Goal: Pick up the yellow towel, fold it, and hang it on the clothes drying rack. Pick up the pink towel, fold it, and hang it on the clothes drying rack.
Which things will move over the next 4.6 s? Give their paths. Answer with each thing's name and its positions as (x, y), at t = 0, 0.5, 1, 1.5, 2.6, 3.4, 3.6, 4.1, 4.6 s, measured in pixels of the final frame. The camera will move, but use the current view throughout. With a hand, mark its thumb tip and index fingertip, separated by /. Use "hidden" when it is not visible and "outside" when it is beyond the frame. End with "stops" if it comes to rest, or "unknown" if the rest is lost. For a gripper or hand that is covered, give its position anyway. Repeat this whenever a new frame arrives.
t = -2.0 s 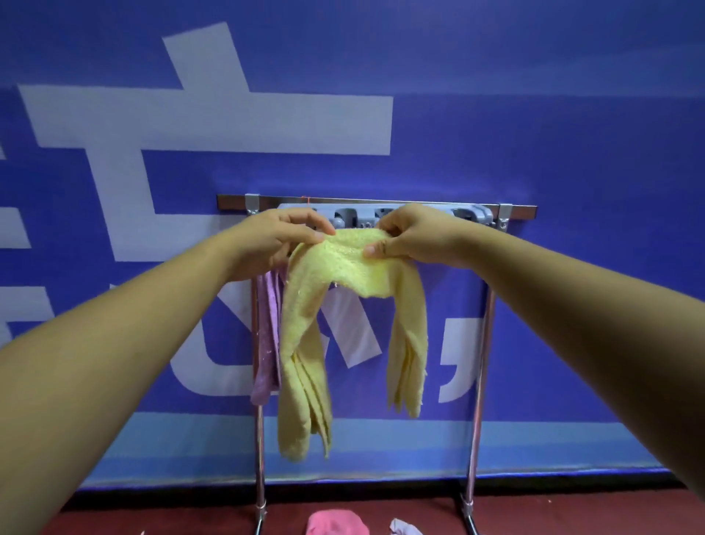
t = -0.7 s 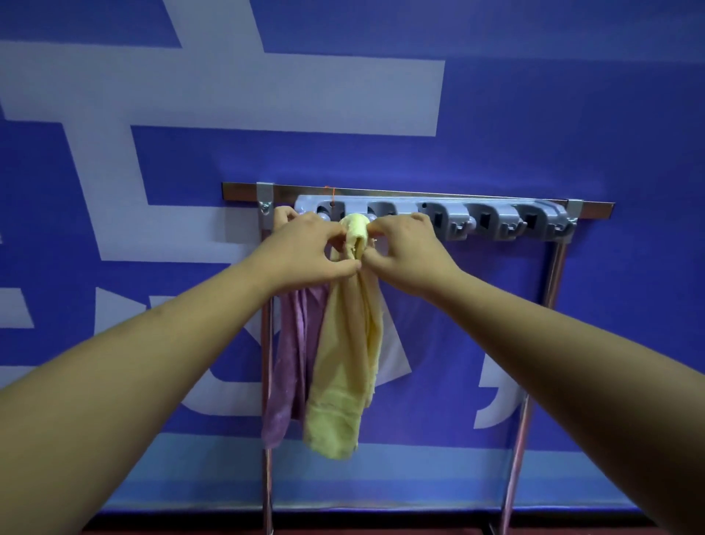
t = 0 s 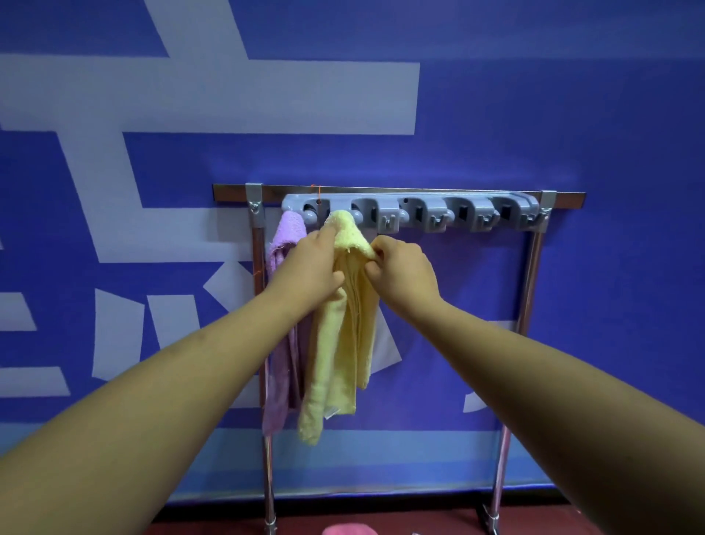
plain yellow towel: (339, 322) (350, 353) (405, 520) stops
pink towel: (349, 529) (349, 529) (349, 529) (349, 529) outside outside outside outside outside
left hand: (335, 271)/(335, 239) (318, 299)/(319, 296) (317, 418)/(321, 416) outside outside outside (337, 495)/(342, 499) (303, 384)/(314, 381) (245, 344)/(250, 337)
right hand: (379, 263)/(379, 263) (372, 290)/(371, 290) (383, 426)/(390, 412) outside outside outside outside outside (557, 390)/(526, 386)

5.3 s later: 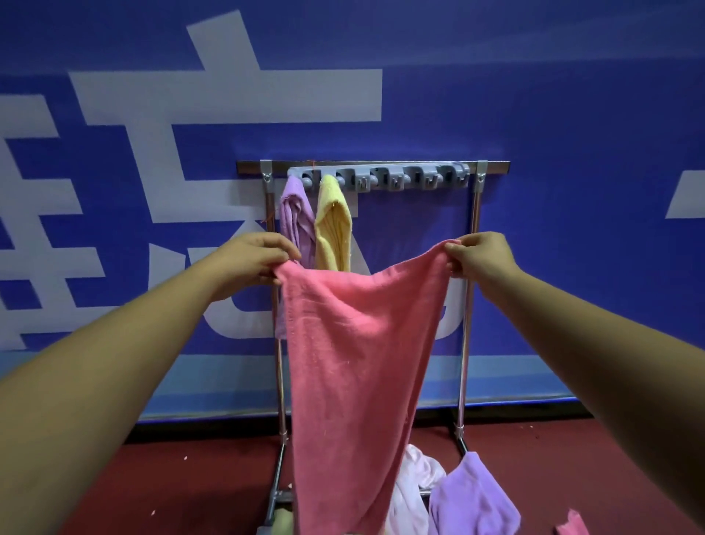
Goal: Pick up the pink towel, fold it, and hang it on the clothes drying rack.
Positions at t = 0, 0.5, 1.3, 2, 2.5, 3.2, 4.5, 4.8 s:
pink towel: (352, 386) (363, 384) (363, 375) (358, 363) (358, 367) (386, 382) (365, 382) (360, 380)
left hand: (286, 261)/(302, 262) (351, 270)/(353, 272) (339, 306)/(344, 309) (325, 249)/(314, 248) (326, 245)/(326, 251) (360, 275)/(365, 275) (347, 276)/(336, 279) (346, 259)/(335, 262)
right hand: (449, 247)/(444, 255) (385, 248)/(385, 245) (394, 243)/(399, 249) (414, 241)/(424, 248) (412, 241)/(416, 233) (400, 248)/(397, 250) (381, 267)/(383, 276) (385, 255)/(386, 262)

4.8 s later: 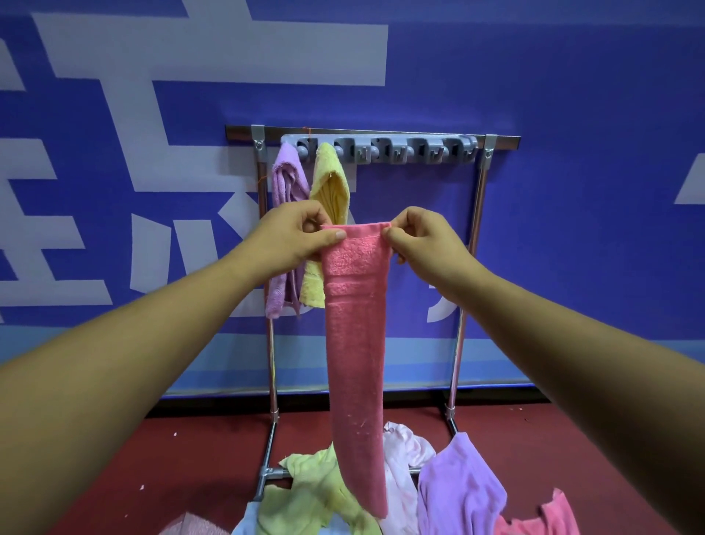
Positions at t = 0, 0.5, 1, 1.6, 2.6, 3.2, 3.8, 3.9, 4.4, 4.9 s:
pink towel: (357, 364) (343, 374) (365, 345) (330, 343) (350, 326) (371, 294) (368, 211) (374, 202) (356, 193) (362, 212)
left hand: (345, 233)/(332, 236) (353, 238)/(342, 233) (349, 352)/(354, 348) (349, 288)/(351, 284) (352, 290)/(365, 284) (356, 270)/(365, 271) (373, 155)/(379, 153) (381, 146)/(383, 142) (349, 138)/(349, 134) (352, 152)/(352, 148)
right hand: (387, 230)/(389, 237) (359, 247)/(363, 249) (393, 204)/(392, 211) (397, 339)/(397, 329) (407, 316)/(401, 316) (391, 260)/(379, 273) (396, 144)/(403, 149) (398, 135)/(403, 141) (375, 129)/(381, 134) (381, 150)/(380, 158)

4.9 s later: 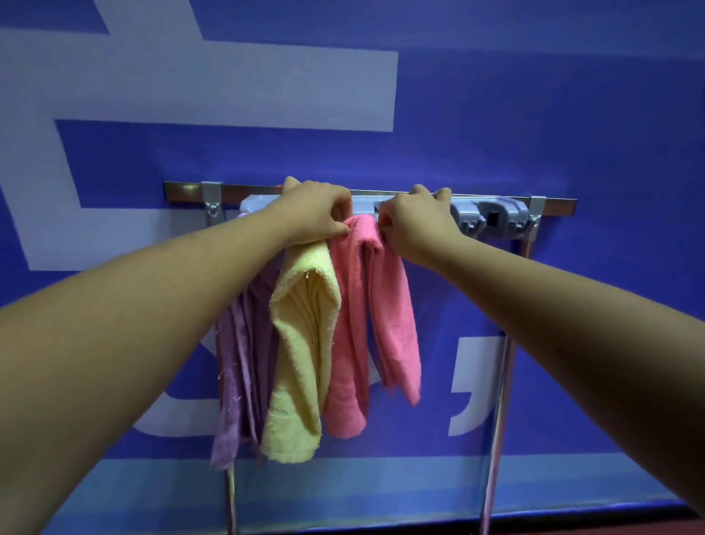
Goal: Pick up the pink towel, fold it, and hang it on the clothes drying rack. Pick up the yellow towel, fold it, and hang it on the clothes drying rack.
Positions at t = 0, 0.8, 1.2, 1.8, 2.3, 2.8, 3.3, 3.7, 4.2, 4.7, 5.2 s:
plain yellow towel: (301, 347) (301, 347) (300, 341) (294, 325) (296, 326) (294, 407) stops
pink towel: (363, 314) (355, 415) stops
left hand: (347, 223)/(347, 216) (283, 223)/(292, 218) (295, 224)/(294, 233) (289, 228)/(296, 220) (281, 218)/(281, 221) (272, 321)/(270, 308) outside outside outside outside outside
right hand: (391, 219)/(390, 231) (336, 215)/(342, 222) (325, 234)/(336, 242) (339, 222)/(328, 223) (336, 231)/(339, 245) (336, 352)/(337, 347) outside outside outside outside outside

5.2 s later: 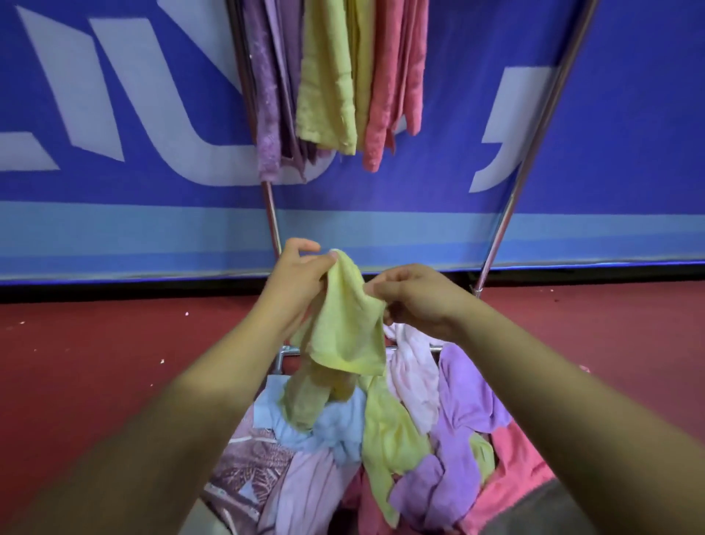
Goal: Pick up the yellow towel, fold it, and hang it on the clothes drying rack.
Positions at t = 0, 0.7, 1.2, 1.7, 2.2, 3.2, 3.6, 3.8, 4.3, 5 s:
yellow towel with red stripes: (339, 336) (352, 363) (342, 364) (365, 382) (350, 362) (356, 361) (360, 383) (354, 382) (348, 385) (378, 289)
left hand: (338, 253)/(327, 249) (345, 276)/(347, 285) (344, 286)/(318, 288) (357, 267)/(350, 283) (314, 245)/(319, 265) (313, 289)/(326, 283) (348, 290)/(358, 286) (349, 282)/(357, 280) (359, 285)/(350, 282) (310, 133)/(298, 158)
right hand: (365, 293)/(365, 300) (368, 297)/(367, 290) (391, 250)/(389, 261) (372, 329)/(372, 326) (379, 332)/(389, 326) (432, 259)/(431, 259) (397, 265)/(394, 262) (386, 271)/(384, 256) (366, 284)/(368, 289) (467, 79)/(492, 93)

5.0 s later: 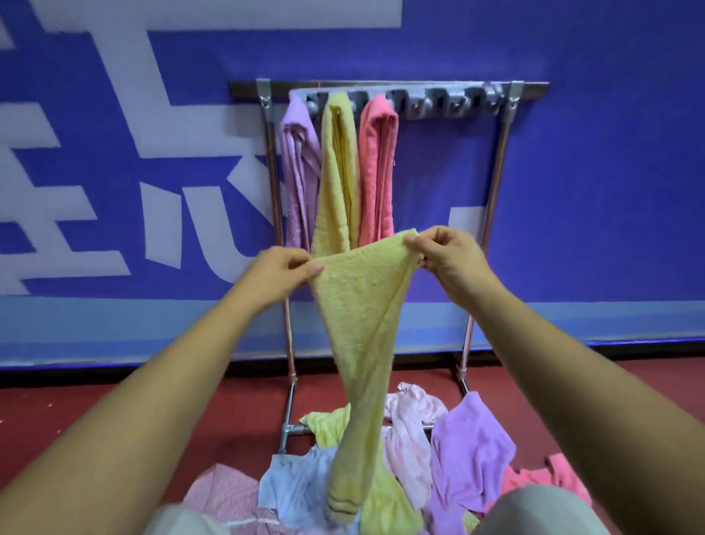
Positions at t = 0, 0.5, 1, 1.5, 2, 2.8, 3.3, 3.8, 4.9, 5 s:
yellow towel with red stripes: (361, 353) (405, 268) (406, 297) (434, 306) (387, 298) (380, 307) (357, 304) (371, 295) (358, 279) (366, 274)
left hand: (324, 269)/(318, 281) (342, 107)/(339, 126) (349, 117)/(350, 131) (386, 179)/(411, 173) (408, 133)/(418, 133) (356, 149)/(353, 158) (350, 129)/(350, 129) (356, 289)/(360, 279) (366, 221)/(380, 223) (370, 229)/(381, 232)
right hand: (404, 242)/(415, 251) (465, 102)/(478, 116) (472, 121)/(478, 131) (462, 139)/(470, 133) (431, 136)/(438, 121) (399, 130)/(404, 139) (369, 130)/(369, 135) (392, 85)/(394, 104) (370, 227)/(389, 233) (377, 216)/(396, 221)

